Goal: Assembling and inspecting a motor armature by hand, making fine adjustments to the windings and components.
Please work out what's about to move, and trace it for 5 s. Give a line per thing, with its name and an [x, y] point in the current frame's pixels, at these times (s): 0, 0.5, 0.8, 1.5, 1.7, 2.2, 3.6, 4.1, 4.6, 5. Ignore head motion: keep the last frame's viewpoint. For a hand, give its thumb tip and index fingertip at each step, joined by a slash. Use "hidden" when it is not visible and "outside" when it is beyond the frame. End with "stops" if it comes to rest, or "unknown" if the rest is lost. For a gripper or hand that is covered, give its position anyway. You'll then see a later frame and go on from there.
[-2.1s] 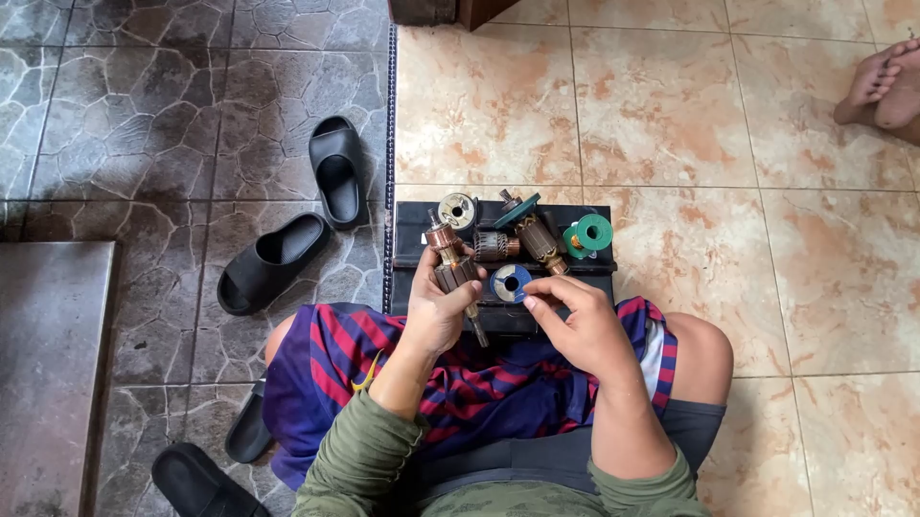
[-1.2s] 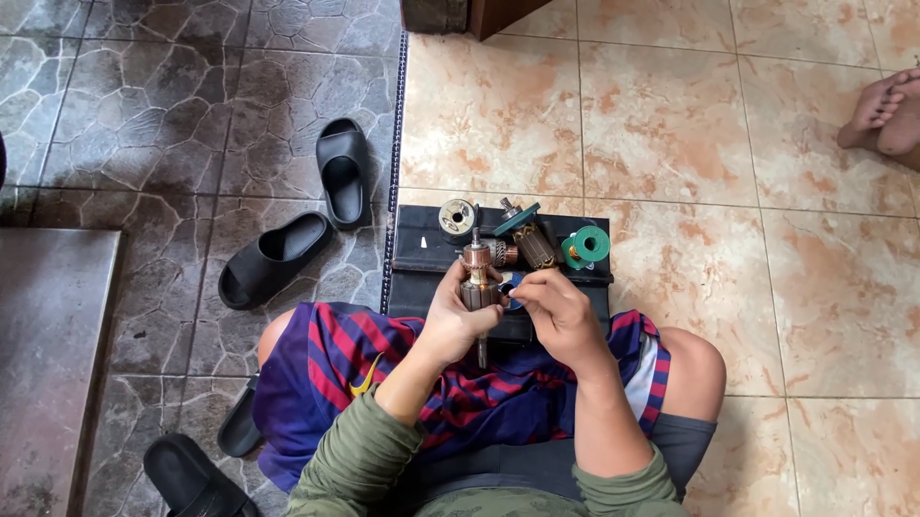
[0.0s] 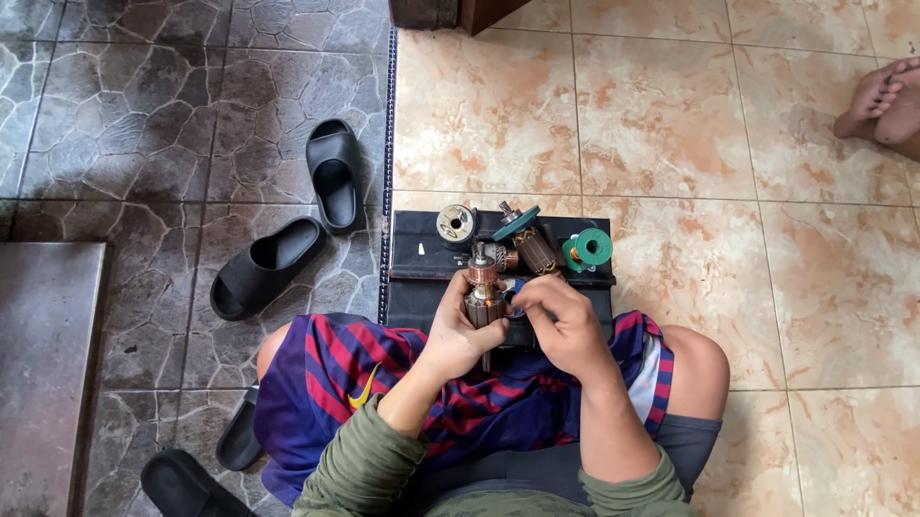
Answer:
copper-wound motor armature: [484, 304] [483, 306] [452, 285] [412, 266] [407, 264] [437, 275] [470, 287] [482, 290] [493, 299] [501, 307]
left hand: [506, 322]/[497, 282] [505, 324]/[494, 280] [477, 297]/[458, 259] [439, 271]/[416, 238] [436, 270]/[409, 239] [462, 289]/[443, 248] [458, 278]/[472, 259] [482, 285]/[486, 261] [492, 291]/[503, 274] [508, 304]/[518, 283]
right hand: [524, 294]/[512, 303] [520, 306]/[518, 310] [528, 317]/[525, 322] [550, 303]/[553, 309] [560, 299]/[564, 305] [546, 278]/[544, 274] [488, 315]/[485, 307] [494, 316]/[487, 311] [510, 307]/[505, 306] [518, 299]/[517, 297]

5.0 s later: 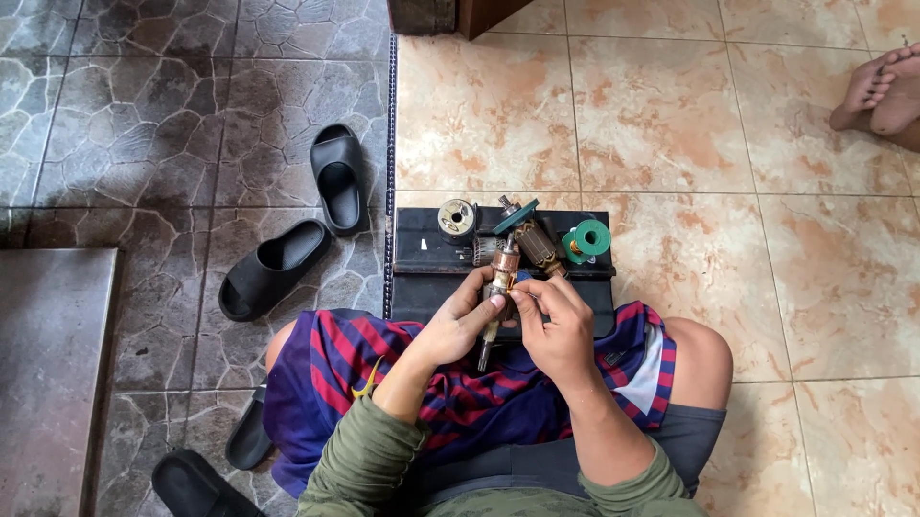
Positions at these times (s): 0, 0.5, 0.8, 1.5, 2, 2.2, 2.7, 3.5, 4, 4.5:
copper-wound motor armature: [497, 299] [493, 295] [491, 294] [478, 285] [480, 285] [484, 287] [492, 295] [476, 279] [489, 289] [496, 299]
left hand: [504, 295]/[514, 275] [493, 290]/[507, 275] [480, 283]/[496, 274] [471, 270]/[490, 253] [478, 273]/[490, 256] [487, 276]/[494, 259] [493, 287]/[502, 270] [462, 268]/[475, 256] [489, 286]/[491, 263] [497, 290]/[505, 274]
right hand: [513, 290]/[513, 287] [518, 290]/[514, 289] [511, 295]/[505, 294] [491, 307]/[487, 307] [492, 309]/[487, 307] [497, 306]/[490, 303] [507, 296]/[502, 296] [497, 308]/[495, 309] [503, 302]/[499, 305] [504, 289]/[507, 288]

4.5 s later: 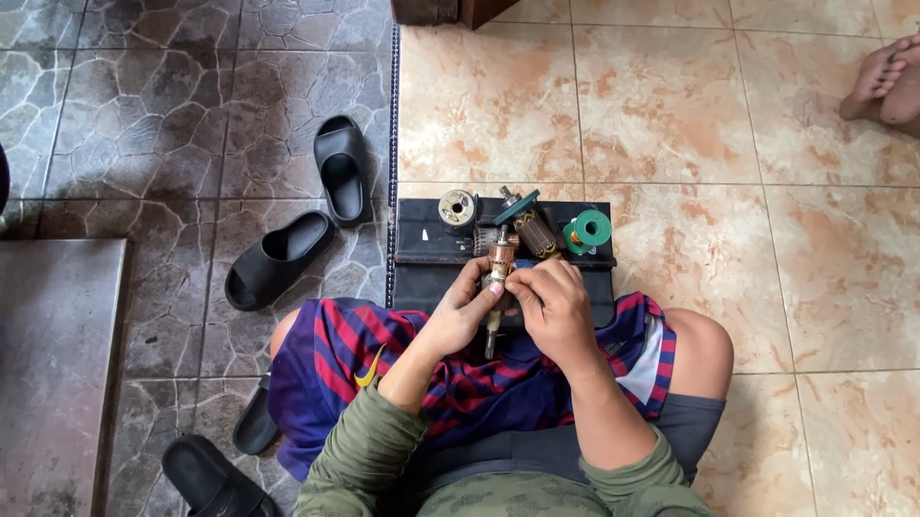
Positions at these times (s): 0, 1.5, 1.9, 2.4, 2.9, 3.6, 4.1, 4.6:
copper-wound motor armature: [497, 292] [483, 270] [479, 272] [476, 278] [476, 274] [472, 269] [480, 268] [489, 272]
left hand: [498, 282]/[506, 267] [476, 249]/[492, 241] [472, 260]/[488, 239] [475, 267]/[486, 256] [479, 259]/[490, 249] [466, 248]/[477, 243] [472, 250]/[481, 240] [495, 275]/[493, 244]
right hand: [505, 281]/[508, 280] [501, 281]/[502, 279] [499, 285]/[498, 281] [495, 285]/[494, 286] [489, 286]/[490, 291] [483, 289]/[484, 290] [489, 291]/[485, 294] [500, 282]/[494, 280]

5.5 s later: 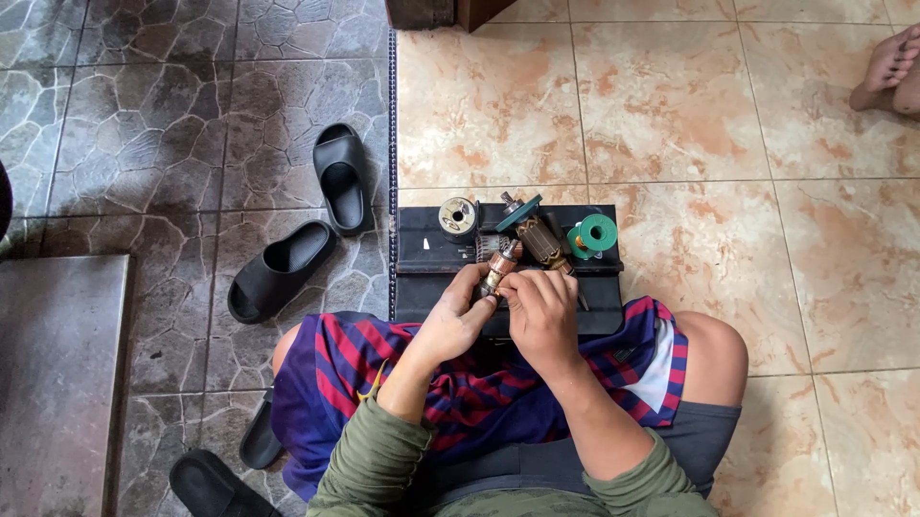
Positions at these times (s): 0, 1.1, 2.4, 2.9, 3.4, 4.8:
copper-wound motor armature: [486, 294] [479, 294] [443, 295] [432, 280] [428, 280] [422, 275]
left hand: [493, 302]/[500, 275] [480, 291]/[488, 279] [436, 281]/[453, 267] [426, 270]/[441, 256] [421, 268]/[435, 257] [409, 259]/[417, 248]
right hand: [497, 285]/[501, 285] [496, 289]/[491, 282] [505, 254]/[503, 253] [516, 322]/[504, 316] [552, 242]/[544, 238] [584, 268]/[559, 274]

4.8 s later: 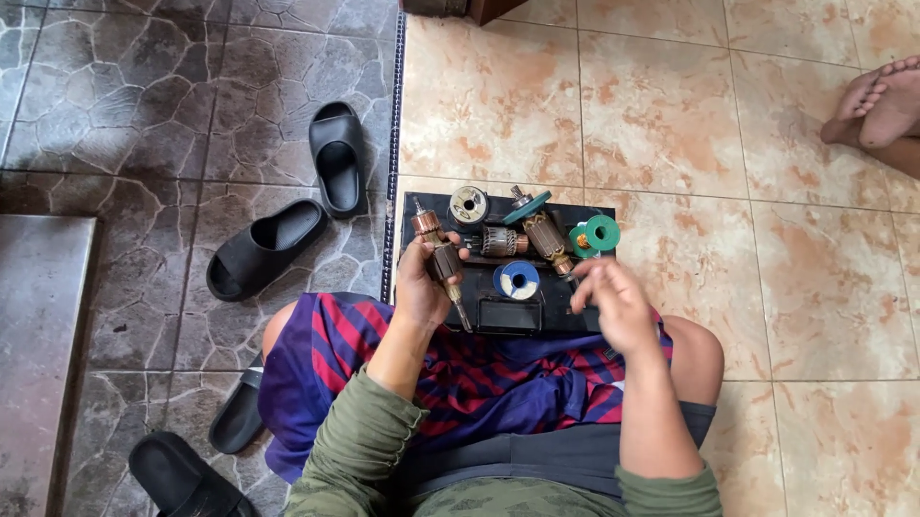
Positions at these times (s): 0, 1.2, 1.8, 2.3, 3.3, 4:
copper-wound motor armature: [441, 260] [451, 261] [454, 264] [462, 269] [498, 291] [500, 292]
left hand: [430, 242]/[438, 232] [442, 245]/[455, 232] [446, 249]/[460, 239] [457, 256]/[469, 246] [499, 287]/[512, 274] [492, 278]/[512, 261]
right hand: [601, 267]/[575, 271] [574, 305]/[572, 315] [530, 236]/[521, 239] [597, 327]/[610, 288] [521, 291]/[518, 285] [527, 294]/[523, 292]

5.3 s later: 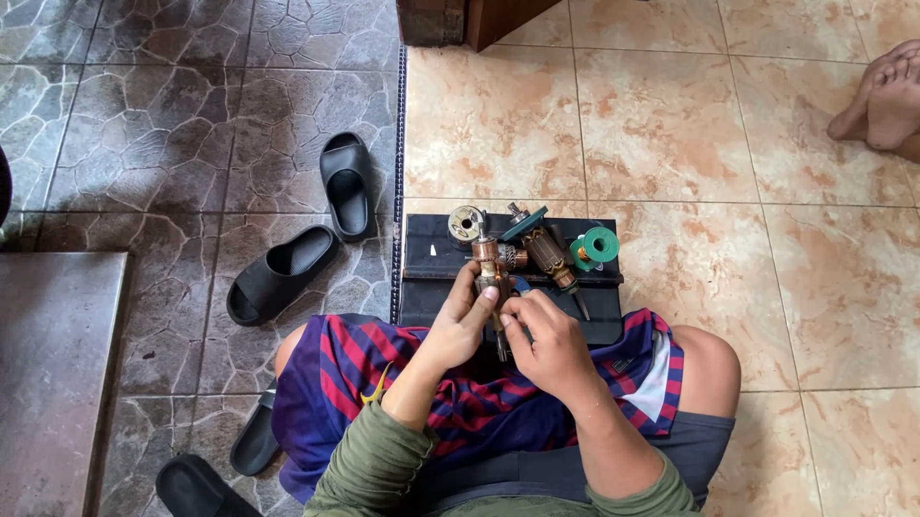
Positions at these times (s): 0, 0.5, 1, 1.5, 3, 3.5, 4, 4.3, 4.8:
copper-wound motor armature: [493, 292] [502, 311] [497, 303] [489, 296] [501, 309] [497, 306] [488, 293] stops
left hand: [490, 292]/[495, 267] [508, 322]/[515, 293] [497, 309]/[507, 280] [485, 288]/[499, 267] [511, 321]/[513, 294] [494, 302]/[507, 276] [475, 282]/[494, 265] [472, 279]/[487, 260] [488, 287]/[494, 265]
right hand: [506, 314]/[501, 311] [519, 299]/[518, 300] [520, 298]/[517, 299] [510, 307]/[506, 306] [520, 299]/[517, 299] [518, 304]/[515, 306] [507, 313]/[502, 314] stops

